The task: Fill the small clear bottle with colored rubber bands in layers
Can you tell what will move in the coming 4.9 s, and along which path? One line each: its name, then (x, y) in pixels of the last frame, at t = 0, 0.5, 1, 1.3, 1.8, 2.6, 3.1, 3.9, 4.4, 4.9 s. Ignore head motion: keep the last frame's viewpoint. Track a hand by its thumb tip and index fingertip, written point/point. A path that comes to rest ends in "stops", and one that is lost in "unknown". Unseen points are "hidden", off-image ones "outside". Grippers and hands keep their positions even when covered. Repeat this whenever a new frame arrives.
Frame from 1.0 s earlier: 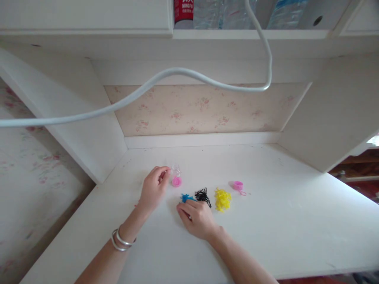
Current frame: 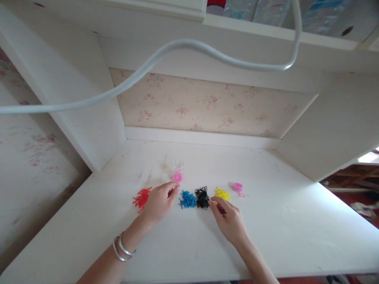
small clear bottle: (178, 174) (178, 174) (177, 172) (180, 172) (187, 176) stops
yellow rubber band: hidden hidden (231, 199) (229, 190) (193, 166) hidden hidden hidden hidden hidden
left hand: (178, 188)/(180, 188) (175, 185)/(175, 182) (182, 176)/(174, 166) (185, 177)/(182, 171) (188, 183)/(186, 171) (188, 184)/(183, 170) (206, 199)/(205, 199) (217, 210)/(220, 210) (218, 208)/(222, 207) (220, 206)/(223, 206)
right hand: (209, 204)/(207, 204) (225, 205)/(221, 202) (233, 202)/(229, 199) (231, 194)/(227, 191) (196, 163)/(193, 163) (196, 161)/(193, 161) (230, 190)/(228, 188) (227, 204)/(223, 203) (228, 203)/(224, 202) (229, 207)/(223, 202)

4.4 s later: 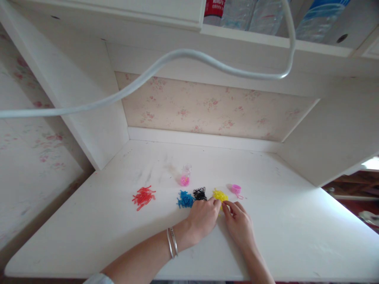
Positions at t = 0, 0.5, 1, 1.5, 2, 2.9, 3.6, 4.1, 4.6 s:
yellow rubber band: hidden hidden hidden (204, 185) (187, 164) hidden hidden hidden hidden
yellow rubber band: hidden hidden hidden hidden hidden hidden hidden (224, 203) (217, 183)
left hand: (215, 208)/(219, 208) (217, 206)/(220, 207) (221, 206)/(221, 206) (203, 185)/(205, 184) (184, 164)/(186, 160) (185, 179)/(187, 178) (198, 209)/(203, 211) stops
right hand: (225, 204)/(221, 204) (226, 208)/(220, 203) (221, 210)/(217, 207) (219, 210)/(217, 206) (223, 208)/(221, 205) (225, 206)/(223, 204) (223, 206)/(221, 203) (226, 204)/(224, 202) (219, 185)/(218, 183)

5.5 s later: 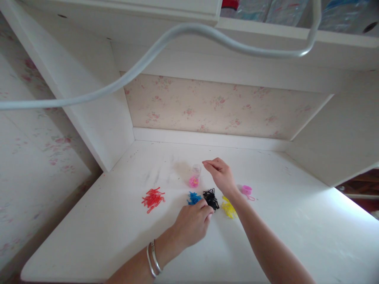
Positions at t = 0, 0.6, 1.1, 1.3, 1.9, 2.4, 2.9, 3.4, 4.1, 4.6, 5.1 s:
yellow rubber band: hidden hidden hidden hidden hidden hidden (241, 189) (205, 164) hidden hidden hidden
left hand: (210, 215)/(213, 215) (231, 221)/(228, 218) (230, 215)/(230, 217) (229, 212)/(231, 212) (200, 169)/(200, 167) (197, 164)/(199, 165) (198, 170)/(199, 172) (208, 205)/(207, 214) (208, 207)/(208, 215) (229, 224)/(221, 220) (222, 215)/(223, 216)
right hand: (206, 164)/(203, 164) (238, 196)/(234, 198) (235, 198)/(230, 199) (234, 201)/(229, 198) (236, 199)/(233, 198) (239, 198)/(236, 199) (243, 191)/(239, 193) (208, 165)/(206, 167) (211, 170)/(209, 172) (237, 209)/(234, 211) (239, 218)/(237, 219)

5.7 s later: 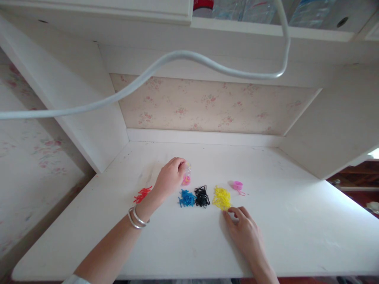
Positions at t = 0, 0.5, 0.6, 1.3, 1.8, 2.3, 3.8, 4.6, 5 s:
yellow rubber band: hidden (229, 212) (229, 214) (225, 194) (190, 163) (186, 162) hidden hidden hidden
left hand: (184, 163)/(187, 165) (184, 163)/(186, 165) (183, 163)/(185, 165) (218, 210)/(218, 211) (215, 212)/(217, 213) (215, 212)/(217, 213) (186, 159)/(187, 158) (185, 170)/(188, 170) (210, 206)/(211, 207)
right hand: (227, 212)/(226, 212) (232, 213)/(229, 215) (234, 213)/(231, 216) (228, 194)/(225, 196) (195, 163)/(192, 166) (192, 163)/(188, 165) (226, 214)/(222, 214) (230, 220)/(228, 219) (230, 207)/(226, 207)

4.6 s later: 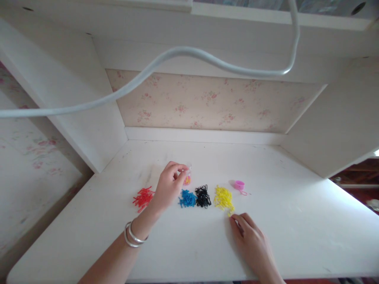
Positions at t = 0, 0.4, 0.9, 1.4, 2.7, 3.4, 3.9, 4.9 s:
yellow rubber band: (229, 215) (228, 206) (187, 162) (185, 163) hidden hidden hidden hidden
yellow rubber band: hidden hidden hidden hidden (213, 188) (218, 197) hidden hidden
yellow rubber band: hidden hidden hidden hidden hidden hidden (230, 200) (204, 175)
left hand: (186, 171)/(188, 170) (212, 207)/(212, 207) (212, 209)/(214, 210) (215, 210)/(216, 209) (208, 189)/(208, 191) (215, 198)/(216, 200) (183, 162)/(183, 162) (196, 194)/(199, 198)
right hand: (232, 221)/(229, 219) (232, 208)/(228, 207) (193, 161)/(191, 164) (191, 162)/(189, 164) (226, 205)/(225, 200) (230, 205)/(226, 201) (232, 204)/(228, 202) (211, 177)/(206, 174)

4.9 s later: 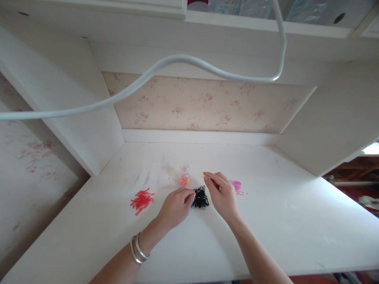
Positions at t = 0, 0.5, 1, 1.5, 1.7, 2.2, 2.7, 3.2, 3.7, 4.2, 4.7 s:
yellow rubber band: (201, 176) (183, 162) hidden hidden hidden hidden hidden hidden hidden hidden hidden
yellow rubber band: hidden hidden hidden hidden (228, 209) (230, 208) (232, 208) (232, 208) (198, 169) (183, 165) hidden
left hand: (193, 194)/(197, 199) (193, 201)/(196, 207) (193, 202)/(195, 207) (209, 206)/(207, 208) (214, 206)/(211, 205) (209, 199)/(210, 201) (181, 165)/(182, 165) (180, 166)/(183, 167) (199, 208)/(200, 216) stops
right hand: (208, 177)/(203, 174) (188, 162)/(185, 160) (197, 166)/(194, 165) (226, 202)/(225, 199) (228, 211)/(229, 209) (231, 213)/(228, 215) (236, 211)/(234, 213) (237, 210)/(234, 213) (204, 170)/(201, 173) (188, 164)/(186, 168) (203, 173)/(201, 176)

